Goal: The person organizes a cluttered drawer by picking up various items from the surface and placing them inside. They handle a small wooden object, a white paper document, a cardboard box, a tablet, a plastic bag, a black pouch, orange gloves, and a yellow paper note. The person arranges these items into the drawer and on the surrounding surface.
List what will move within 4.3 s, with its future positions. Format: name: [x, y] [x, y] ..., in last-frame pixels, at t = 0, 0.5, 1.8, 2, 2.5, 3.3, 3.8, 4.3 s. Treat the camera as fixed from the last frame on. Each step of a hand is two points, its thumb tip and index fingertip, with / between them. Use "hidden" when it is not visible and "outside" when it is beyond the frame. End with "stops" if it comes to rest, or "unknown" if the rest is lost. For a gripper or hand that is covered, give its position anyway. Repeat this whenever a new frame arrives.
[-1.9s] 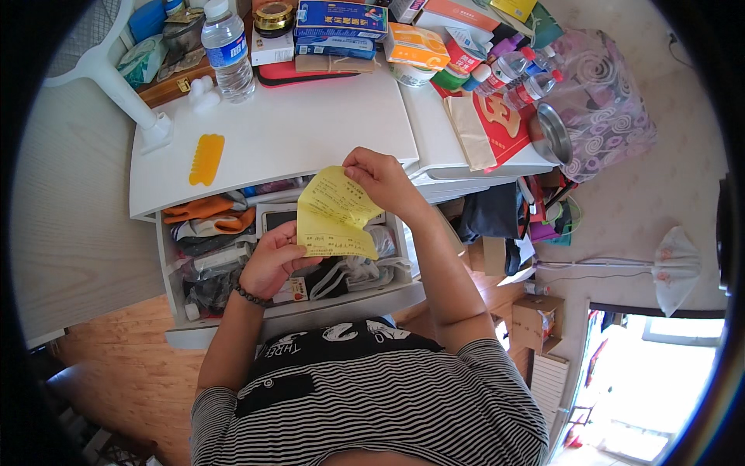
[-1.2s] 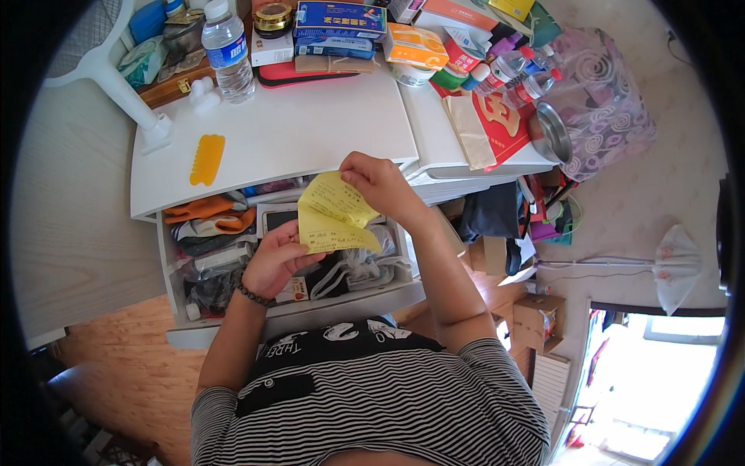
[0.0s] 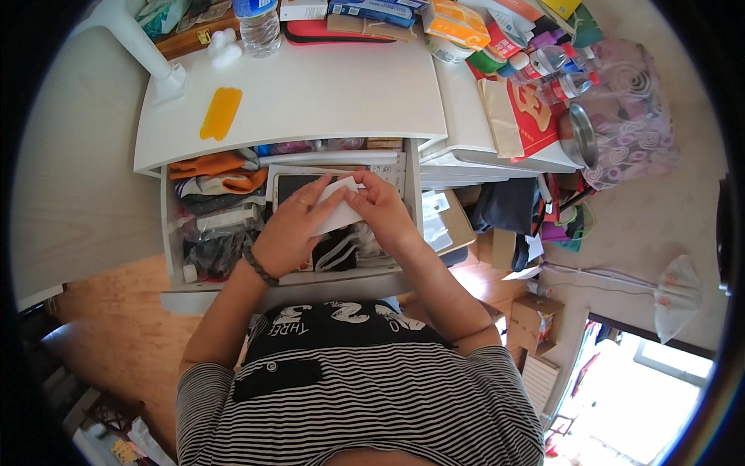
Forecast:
yellow and white paper note: [338, 205] [311, 249] [385, 177] stops
beige paper envelope: [501, 118] [501, 118] [501, 118] [494, 117] [502, 107] [468, 18] [442, 6] [445, 9]
small blue and white packet: hidden hidden hidden hidden hidden [510, 32] [510, 38] [506, 94]
left hand: [326, 234]/[344, 191] [293, 244]/[298, 227] [367, 231]/[374, 214] [378, 232]/[384, 216] [375, 227]/[379, 212] [362, 239]/[364, 223] [359, 242]/[363, 226] [359, 232]/[363, 218]
right hand: [346, 190]/[339, 180] [330, 238]/[330, 228] [405, 186]/[403, 171] [502, 132]/[515, 127] [506, 120]/[510, 103] [480, 26]/[503, 20] [447, 16]/[456, 4] [503, 89]/[511, 86]

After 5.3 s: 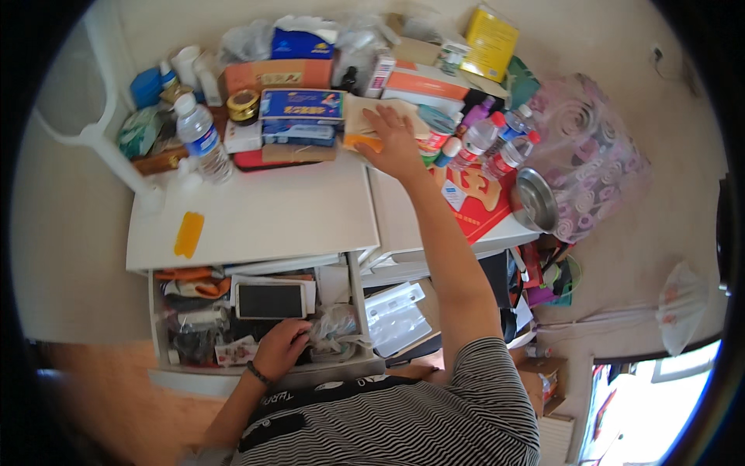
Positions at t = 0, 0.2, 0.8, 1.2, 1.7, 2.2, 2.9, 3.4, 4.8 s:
small clear plastic wrapper: hidden hidden hidden hidden hidden [543, 201] [541, 200] [552, 188] [547, 180]
left hand: [306, 338]/[308, 326] [308, 335]/[310, 323] [199, 255]/[189, 228] [280, 379]/[285, 347] [266, 362]/[261, 336] stops
right hand: [374, 137]/[370, 112] [375, 143]/[372, 112] [321, 259]/[318, 243] [528, 218]/[532, 210] [526, 207]/[525, 205] [552, 189]/[545, 185] [547, 185]/[545, 191] [549, 181]/[551, 178] [540, 176]/[547, 174]

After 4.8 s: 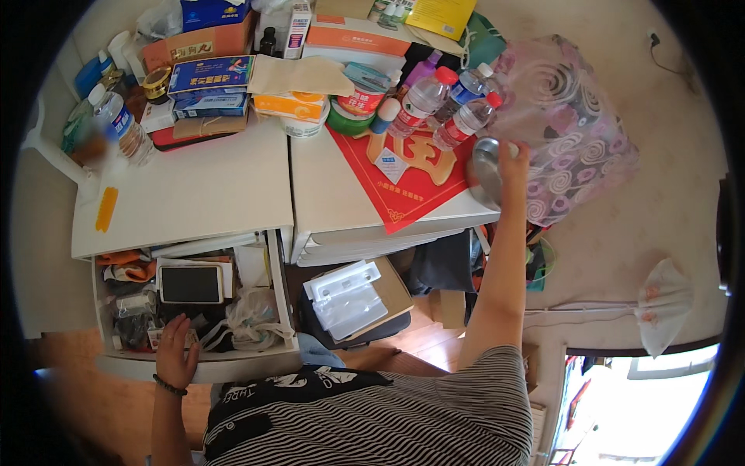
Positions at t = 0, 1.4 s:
white drawer: [193, 305] [174, 275]
small clear plastic wrapper: [511, 149] [260, 172]
left hand: [193, 344]/[188, 319] [194, 283]/[181, 252]
right hand: [502, 144]/[511, 142] [275, 195]/[267, 177]

